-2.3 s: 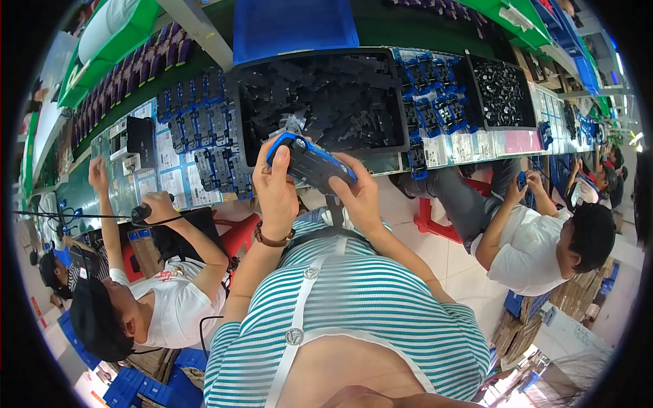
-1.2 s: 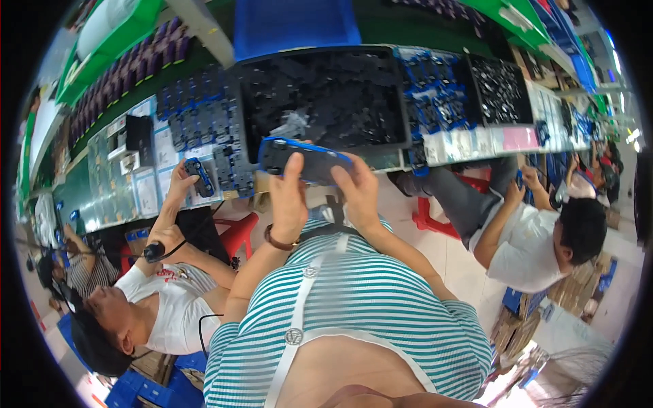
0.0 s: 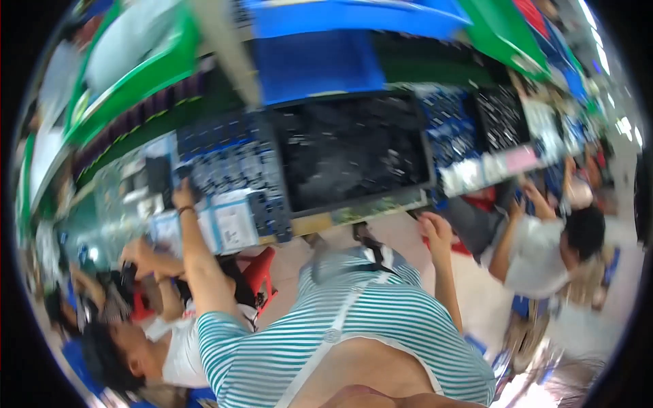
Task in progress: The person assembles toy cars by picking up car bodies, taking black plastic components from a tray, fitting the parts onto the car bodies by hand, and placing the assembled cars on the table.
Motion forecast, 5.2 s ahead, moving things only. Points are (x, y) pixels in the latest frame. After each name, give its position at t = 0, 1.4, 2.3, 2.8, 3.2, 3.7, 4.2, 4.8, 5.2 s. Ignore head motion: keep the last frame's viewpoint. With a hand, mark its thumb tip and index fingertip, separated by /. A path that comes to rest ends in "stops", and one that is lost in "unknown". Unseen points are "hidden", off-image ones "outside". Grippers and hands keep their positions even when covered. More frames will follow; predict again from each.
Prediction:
blue toy car with black underside: (187, 180) (197, 194) stops
blue toy car body: hidden (407, 194) (359, 227) (360, 231) (346, 239) (357, 238) (362, 243) (353, 248) (358, 240)
black plastic chassis plate: hidden hidden hidden hidden hidden hidden hidden (381, 140) (370, 199)
left hand: (184, 177)/(181, 187) (355, 184)/(375, 176) (300, 221)/(320, 202) (300, 227)/(321, 208) (292, 237)/(311, 216) (295, 237)/(317, 212) (299, 238)/(322, 215) (297, 241)/(317, 214) (303, 233)/(322, 205)
right hand: (423, 220)/(420, 214) (404, 196)/(398, 192) (395, 157)/(389, 147) (386, 151)/(385, 137) (362, 169)/(367, 155) (373, 171)/(381, 145) (373, 152)/(356, 143) (377, 156)/(384, 137) (381, 224)/(381, 186)

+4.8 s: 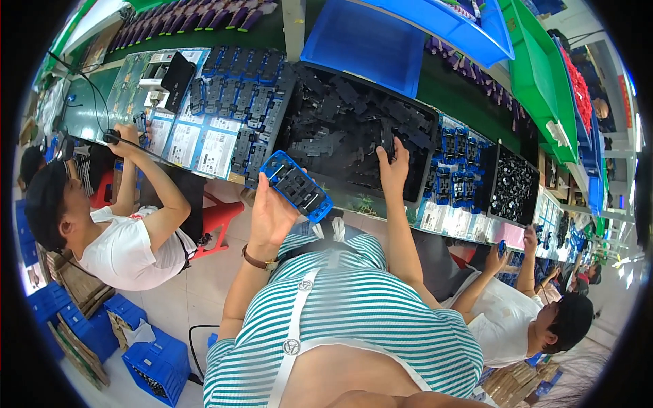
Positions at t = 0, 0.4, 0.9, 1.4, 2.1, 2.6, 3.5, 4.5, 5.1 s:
blue toy car body: (297, 186) (306, 181) (303, 184) (307, 179) (306, 183) (308, 190) (307, 181) (189, 96) (199, 94)
black plastic chassis plate: (388, 140) (345, 171) (326, 184) (311, 181) (304, 185) (306, 191) (304, 183) (189, 96) (199, 94)
left hand: (258, 174)/(290, 162) (268, 171)/(300, 159) (268, 170)/(301, 157) (306, 180)/(303, 163) (293, 177)/(290, 157) (297, 182)/(290, 161) (303, 183)/(299, 167) (192, 91)/(191, 93) (278, 121)/(279, 115)
right hand: (376, 151)/(392, 140) (344, 200)/(361, 163) (324, 211)/(336, 170) (314, 207)/(325, 167) (327, 202)/(328, 181) (339, 204)/(335, 185) (321, 201)/(326, 178) (382, 239)/(385, 233) (411, 230)/(430, 226)

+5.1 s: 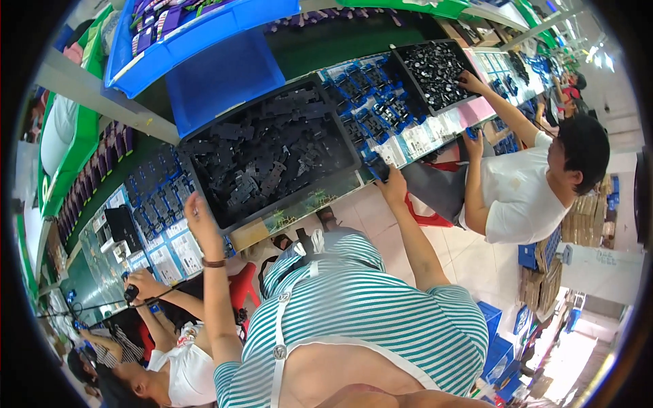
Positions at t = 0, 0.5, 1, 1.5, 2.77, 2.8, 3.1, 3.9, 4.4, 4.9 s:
blue toy car body: (377, 167) (299, 187) (250, 228) (237, 249) (221, 286) (220, 286) (219, 281) (210, 261) (206, 267) (209, 270)
black plastic chassis plate: hidden hidden hidden hidden (264, 158) (264, 158) (262, 160) (293, 161) (278, 199) (275, 239)
left hand: (199, 199)/(197, 194) (282, 184)/(302, 174) (221, 230)/(248, 200) (216, 243)/(241, 208) (212, 274)/(229, 240) (212, 273)/(229, 239) (216, 262)/(229, 236) (206, 252)/(222, 226) (205, 257)/(221, 228) (211, 259)/(228, 227)
right hand: (378, 181)/(391, 164) (313, 202)/(317, 173) (312, 119)/(311, 111) (289, 172)/(279, 162) (278, 161)/(261, 151) (278, 163)/(262, 151) (276, 163)/(261, 150) (294, 164)/(286, 154) (285, 222)/(275, 189) (273, 255)/(273, 227)

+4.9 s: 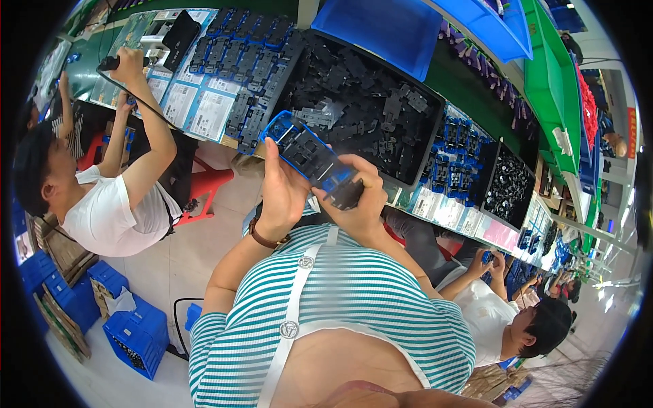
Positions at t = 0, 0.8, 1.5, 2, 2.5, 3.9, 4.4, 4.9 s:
blue toy car body: (305, 153) (300, 149) (298, 149) (295, 149) (292, 141) (301, 157) stops
black plastic chassis plate: (339, 184) (363, 172) (333, 173) (333, 161) (302, 144) (297, 160) stops
left hand: (263, 140)/(307, 132) (260, 134)/(301, 126) (265, 136)/(303, 127) (264, 134)/(303, 124) (291, 145)/(307, 129) (301, 150)/(300, 136) (298, 150)/(306, 139) (290, 147)/(295, 135)
right hand: (315, 193)/(352, 173) (330, 190)/(366, 151) (317, 189)/(344, 155) (329, 182)/(355, 141) (306, 166)/(323, 127) (325, 177)/(328, 154) (321, 182)/(335, 154) (313, 185)/(321, 161)

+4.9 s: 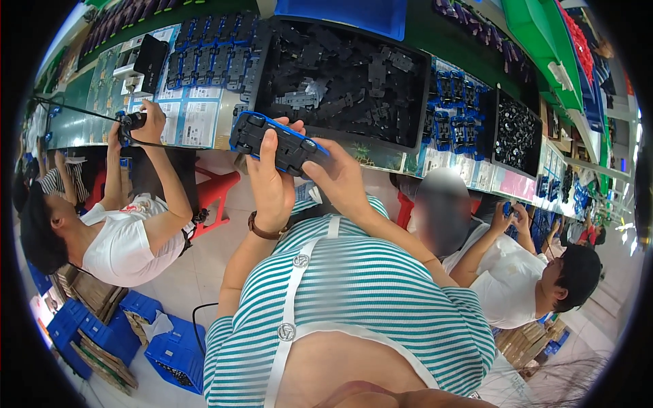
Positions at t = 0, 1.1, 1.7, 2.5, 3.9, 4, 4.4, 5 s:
blue toy car body: (279, 144) (271, 148) (204, 112) (217, 118) (223, 120) stops
black plastic chassis plate: (276, 147) (269, 151) (204, 112) (217, 118) (223, 120) stops
blue toy car body: hidden hidden hidden hidden (307, 121) (305, 124) (288, 131) (289, 117)
black plastic chassis plate: hidden hidden hidden hidden (383, 69) (380, 68) (364, 80) (313, 120)
left hand: (269, 134)/(274, 121) (236, 126)/(246, 124) (205, 117)/(202, 109) (217, 118)/(213, 113) (264, 113)/(296, 98) (259, 116)/(294, 100) (243, 126)/(277, 105) (251, 119)/(283, 100)
right hand: (304, 167)/(308, 140) (295, 168)/(297, 142) (291, 142)/(290, 125) (417, 153)/(423, 149) (371, 80)/(393, 71) (372, 78)/(393, 70) (362, 88)/(370, 69) (308, 147)/(327, 108)

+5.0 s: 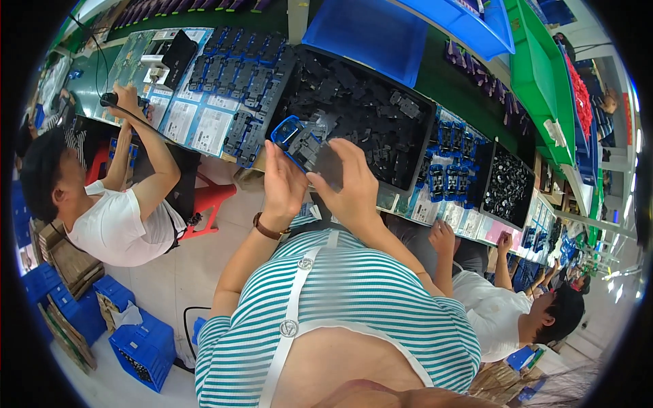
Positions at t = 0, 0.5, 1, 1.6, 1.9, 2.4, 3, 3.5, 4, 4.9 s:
blue toy car body: (301, 146) (305, 154) (296, 156) (289, 152) (294, 153) (292, 152) (305, 158) (301, 162) (304, 166) (302, 168)
black plastic chassis plate: (322, 153) (355, 139) (361, 149) (314, 164) (300, 158) (295, 154) (303, 162) (299, 165) stops
left hand: (267, 141)/(298, 129) (263, 142)/(297, 128) (255, 144)/(291, 130) (249, 157)/(279, 138) (269, 159)/(287, 145) (292, 155)/(284, 141) (284, 150)/(287, 143) (271, 143)/(276, 143) (298, 161)/(304, 146) (298, 164)/(300, 152)
right hand: (313, 176)/(336, 145) (346, 159)/(357, 133) (351, 170)/(367, 143) (307, 183)/(328, 151) (298, 176)/(315, 146) (306, 179)/(321, 143) (318, 173)/(323, 158) (323, 182)/(328, 161) (328, 185)/(331, 163) (326, 184)/(328, 167)

